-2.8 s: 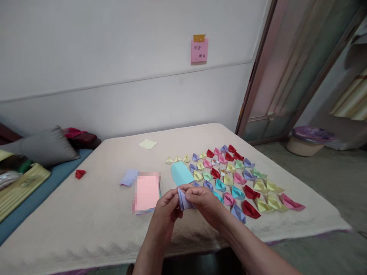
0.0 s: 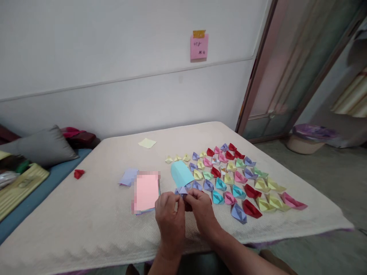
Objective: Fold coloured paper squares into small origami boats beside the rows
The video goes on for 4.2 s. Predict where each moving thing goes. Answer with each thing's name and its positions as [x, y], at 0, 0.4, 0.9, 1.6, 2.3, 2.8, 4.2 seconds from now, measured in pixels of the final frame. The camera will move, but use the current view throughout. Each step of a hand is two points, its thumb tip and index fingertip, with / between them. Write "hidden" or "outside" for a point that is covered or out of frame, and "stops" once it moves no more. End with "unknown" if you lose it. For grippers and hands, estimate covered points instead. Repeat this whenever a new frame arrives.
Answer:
lavender origami boat: [182, 192] [181, 190] [181, 191] [184, 195] [183, 201] [182, 198] [230, 214]
left hand: [180, 197]/[184, 201] [181, 197]/[184, 197] [179, 195]/[180, 196] [175, 192]/[176, 190] [179, 197]/[179, 202] [180, 197]/[177, 205] [221, 213]/[223, 219]
right hand: [184, 197]/[187, 200] [183, 196]/[183, 198] [182, 195]/[184, 196] [186, 192]/[184, 189] [188, 198]/[184, 194] [188, 197]/[185, 193] [242, 162]/[244, 162]

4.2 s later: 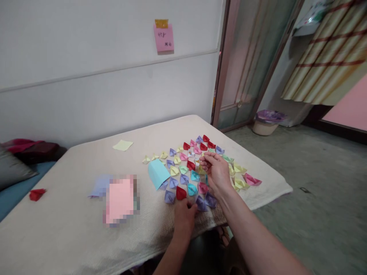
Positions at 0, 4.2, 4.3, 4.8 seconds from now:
left hand: [194, 205]/[196, 210] [100, 188]/[101, 202] [110, 183]/[109, 190] [124, 185]/[124, 188]
right hand: [205, 155]/[207, 154] [157, 193]/[158, 184] [163, 185]/[166, 177] [161, 180]/[163, 175]

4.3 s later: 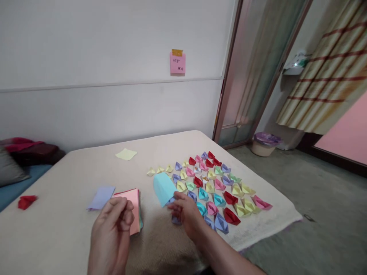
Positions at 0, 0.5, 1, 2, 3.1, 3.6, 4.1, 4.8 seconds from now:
light blue paper sheet: [165, 189] [164, 188] [148, 210] [165, 208] [164, 208] [165, 199] [155, 202] [163, 198]
left hand: [129, 196]/[127, 204] [139, 199]/[137, 202] [146, 205]/[143, 197] [157, 204]/[160, 198] [154, 202]/[150, 195] [146, 197]/[149, 196] [151, 205]/[146, 194] [153, 205]/[151, 201]
right hand: [174, 202]/[176, 193] [170, 196]/[171, 190] [149, 248]/[140, 241] [174, 200]/[170, 196] [170, 203]/[173, 207] [178, 198]/[172, 194] [176, 193]/[167, 192] [172, 206]/[175, 200]

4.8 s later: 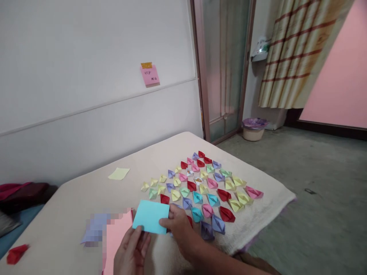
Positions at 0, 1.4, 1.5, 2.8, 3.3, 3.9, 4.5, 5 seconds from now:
light blue paper sheet: [151, 217] [150, 228] [150, 228] [151, 221] [151, 225] [147, 224] [150, 218] [151, 218]
left hand: [141, 227]/[140, 223] [142, 231]/[141, 242] [142, 231]/[143, 241] [143, 229]/[149, 228] [147, 235]/[148, 222] [144, 235]/[144, 220] [154, 233]/[151, 220] [154, 232]/[152, 221]
right hand: [160, 223]/[162, 216] [161, 212]/[161, 216] [159, 218]/[159, 218] [161, 220]/[163, 220] [161, 220]/[157, 203] [158, 233]/[150, 231] [157, 221]/[164, 222] [159, 219]/[166, 219]

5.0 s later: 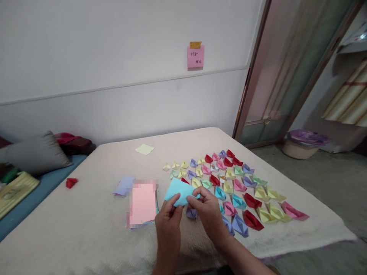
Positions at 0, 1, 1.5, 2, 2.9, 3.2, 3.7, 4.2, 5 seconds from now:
light blue paper sheet: [179, 192] [176, 191] [173, 189] [175, 190] [184, 190] [184, 190] [183, 192] [183, 193] [177, 199]
left hand: [182, 204]/[179, 195] [175, 200]/[157, 186] [173, 200]/[171, 195] [170, 199]/[171, 197] [178, 206]/[180, 202] [181, 206]/[179, 201] [180, 201]/[171, 193] [181, 202]/[173, 193] [182, 204]/[180, 202]
right hand: [188, 196]/[194, 198] [190, 195]/[193, 190] [188, 198]/[190, 186] [185, 203]/[189, 181] [187, 200]/[187, 203] [187, 199]/[193, 198] [186, 198]/[192, 198] [184, 202]/[189, 192] [189, 197]/[189, 190]

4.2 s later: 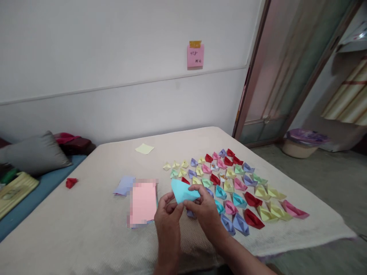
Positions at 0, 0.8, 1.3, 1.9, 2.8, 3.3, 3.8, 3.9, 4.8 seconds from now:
light blue paper sheet: [183, 192] [178, 198] [179, 197] [177, 197] [181, 201] stops
left hand: [182, 201]/[174, 192] [183, 203]/[181, 202] [184, 202]/[180, 213] [182, 201]/[181, 209] [177, 200]/[167, 190] [177, 204]/[168, 203] [178, 203]/[171, 190] [177, 203]/[166, 186] [176, 203]/[170, 200]
right hand: [185, 201]/[190, 191] [190, 196]/[190, 189] [188, 201]/[185, 190] [188, 202]/[185, 196] [189, 199]/[189, 198] stops

